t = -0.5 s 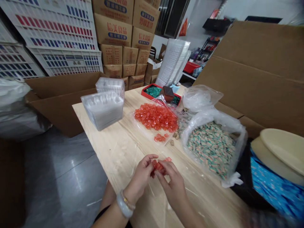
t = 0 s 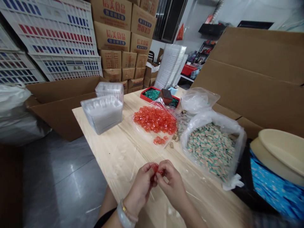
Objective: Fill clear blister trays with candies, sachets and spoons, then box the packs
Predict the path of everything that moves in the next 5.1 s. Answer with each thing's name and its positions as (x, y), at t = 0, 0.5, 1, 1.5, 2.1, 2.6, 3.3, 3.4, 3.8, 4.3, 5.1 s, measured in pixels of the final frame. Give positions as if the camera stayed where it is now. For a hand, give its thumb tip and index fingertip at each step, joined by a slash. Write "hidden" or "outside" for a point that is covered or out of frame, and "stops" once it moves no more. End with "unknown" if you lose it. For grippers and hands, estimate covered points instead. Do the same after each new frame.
bunch of red wrapped candies: (156, 170) (137, 148) (157, 166) (148, 177) (158, 199) (156, 192) (159, 192) (159, 193) (157, 191) (156, 174) hidden
left hand: (159, 166)/(158, 169) (145, 149)/(142, 151) (158, 165)/(155, 167) (152, 178)/(151, 173) (162, 194)/(160, 203) (159, 188)/(160, 189) (159, 188)/(159, 193) (159, 188)/(158, 194) (160, 189)/(159, 195) (157, 172)/(157, 177) unknown
right hand: (158, 174)/(160, 176) (183, 192)/(184, 193) (159, 166)/(156, 165) (156, 175)/(156, 175) (163, 198)/(159, 195) (157, 202)/(155, 202) (165, 194)/(162, 200) (165, 194)/(161, 200) (173, 170)/(172, 175) (157, 176)/(157, 182) (177, 108)/(174, 110)

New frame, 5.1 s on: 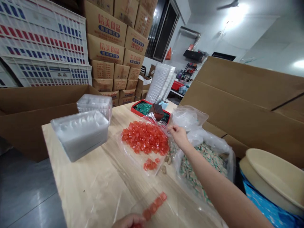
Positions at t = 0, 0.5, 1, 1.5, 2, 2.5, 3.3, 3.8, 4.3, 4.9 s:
bunch of red wrapped candies: hidden hidden hidden outside (139, 222) (141, 218) outside (141, 218) (111, 187) (112, 174)
right hand: (169, 128)/(167, 130) (160, 110)/(159, 109) (145, 141)/(142, 143) outside (143, 225)/(141, 220) outside (176, 208)/(162, 212) (160, 167)/(160, 164) (144, 118)/(142, 120) (109, 177)/(108, 178)

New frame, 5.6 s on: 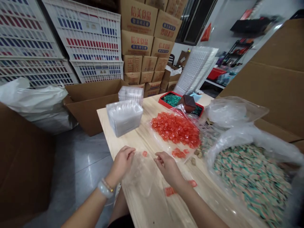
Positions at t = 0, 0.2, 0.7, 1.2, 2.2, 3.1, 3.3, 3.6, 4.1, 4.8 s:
bunch of red wrapped candies: (179, 153) (179, 153) (179, 153) (182, 148) (164, 171) (132, 180) (135, 176) (137, 172) (140, 168) (141, 178)
left hand: (133, 152)/(136, 150) (137, 153)/(140, 155) (168, 162)/(170, 167) (188, 150)/(188, 152) (167, 164)/(169, 166) (132, 169)/(135, 168) (134, 168)/(136, 167) (137, 165)/(139, 166) (139, 165)/(142, 166) (144, 166)/(147, 164)
right hand: (157, 159)/(155, 155) (154, 165)/(150, 162) (169, 164)/(163, 159) (218, 101)/(217, 109) (170, 167)/(165, 162) (142, 162)/(138, 159) (145, 171)/(142, 166) (144, 160)/(140, 159) (145, 162)/(142, 164) (158, 168)/(155, 173)

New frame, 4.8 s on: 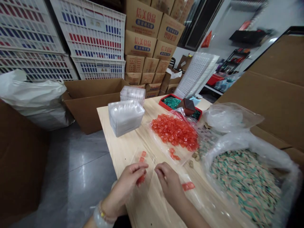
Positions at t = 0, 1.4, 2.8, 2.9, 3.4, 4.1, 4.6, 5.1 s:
clear blister tray: (141, 172) (149, 174) (144, 170) stops
bunch of red wrapped candies: (141, 179) (149, 157) (144, 155) (143, 156) (159, 179) (156, 198) (152, 182) (145, 161)
left hand: (144, 167)/(147, 165) (149, 160)/(151, 161) (148, 153)/(147, 154) (150, 152)/(148, 153) (159, 171)/(160, 177) (160, 196)/(158, 200) (150, 174)/(151, 185) (144, 158)/(146, 161)
right hand: (158, 169)/(155, 174) (153, 151)/(151, 153) (181, 117)/(178, 115) (170, 137)/(166, 133) (164, 185)/(160, 177) (159, 192)/(161, 199) (153, 186)/(149, 181) (149, 167)/(145, 164)

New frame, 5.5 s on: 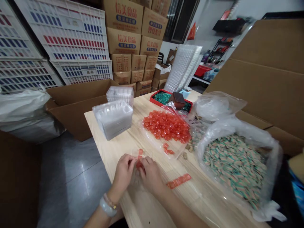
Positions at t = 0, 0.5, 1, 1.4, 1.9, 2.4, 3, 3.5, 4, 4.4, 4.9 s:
bunch of red wrapped candies: (139, 163) (140, 162) (138, 163) (148, 162) hidden hidden (145, 162) stops
bunch of red wrapped candies: (168, 149) (168, 149) (168, 149) (168, 149) (166, 145) (167, 146) (166, 168) (152, 197) (142, 172) (140, 172) (142, 170)
left hand: (136, 158)/(137, 163) (135, 153)/(136, 154) (135, 160)/(137, 162) (152, 159)/(152, 165) (169, 142)/(168, 143) (167, 139)/(168, 143) (165, 160)/(166, 164) (154, 188)/(156, 198) (136, 167)/(139, 173) (139, 175)/(145, 175) (148, 169)/(150, 165)
right hand: (142, 168)/(138, 163) (154, 161)/(149, 158) (142, 166)/(137, 157) (152, 165)/(147, 157) (190, 103)/(189, 103) (172, 142)/(167, 140) (170, 168)/(171, 169) (155, 198)/(159, 202) (148, 173)/(147, 176) (146, 172)/(144, 177) (174, 151)/(171, 149)

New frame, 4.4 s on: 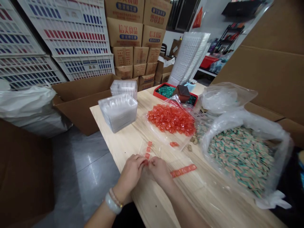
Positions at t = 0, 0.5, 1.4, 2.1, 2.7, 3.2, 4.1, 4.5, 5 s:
clear blister tray: hidden (208, 227) (208, 227) (208, 227) (208, 227) (208, 227) outside (193, 219) (188, 198)
bunch of red wrapped candies: (145, 162) (148, 160) (148, 190) (146, 171) (147, 169) stops
small red wrapped candy: hidden (171, 144) (171, 144) (171, 144) (175, 143) (202, 196) (193, 220) (182, 212) hidden
left hand: (145, 164)/(150, 164) (154, 159)/(155, 155) (148, 187)/(151, 193) (143, 171)/(148, 167) (173, 151)/(174, 150) (207, 194)/(204, 199) outside (170, 210)/(173, 201) (164, 129)/(166, 124)
right hand: (152, 162)/(150, 166) (179, 143)/(175, 141) (151, 198)/(145, 192) (151, 169)/(150, 165) (177, 145)/(174, 145) (206, 202)/(199, 194) (195, 223)/(192, 221) (186, 198)/(185, 186) (173, 134)/(169, 130)

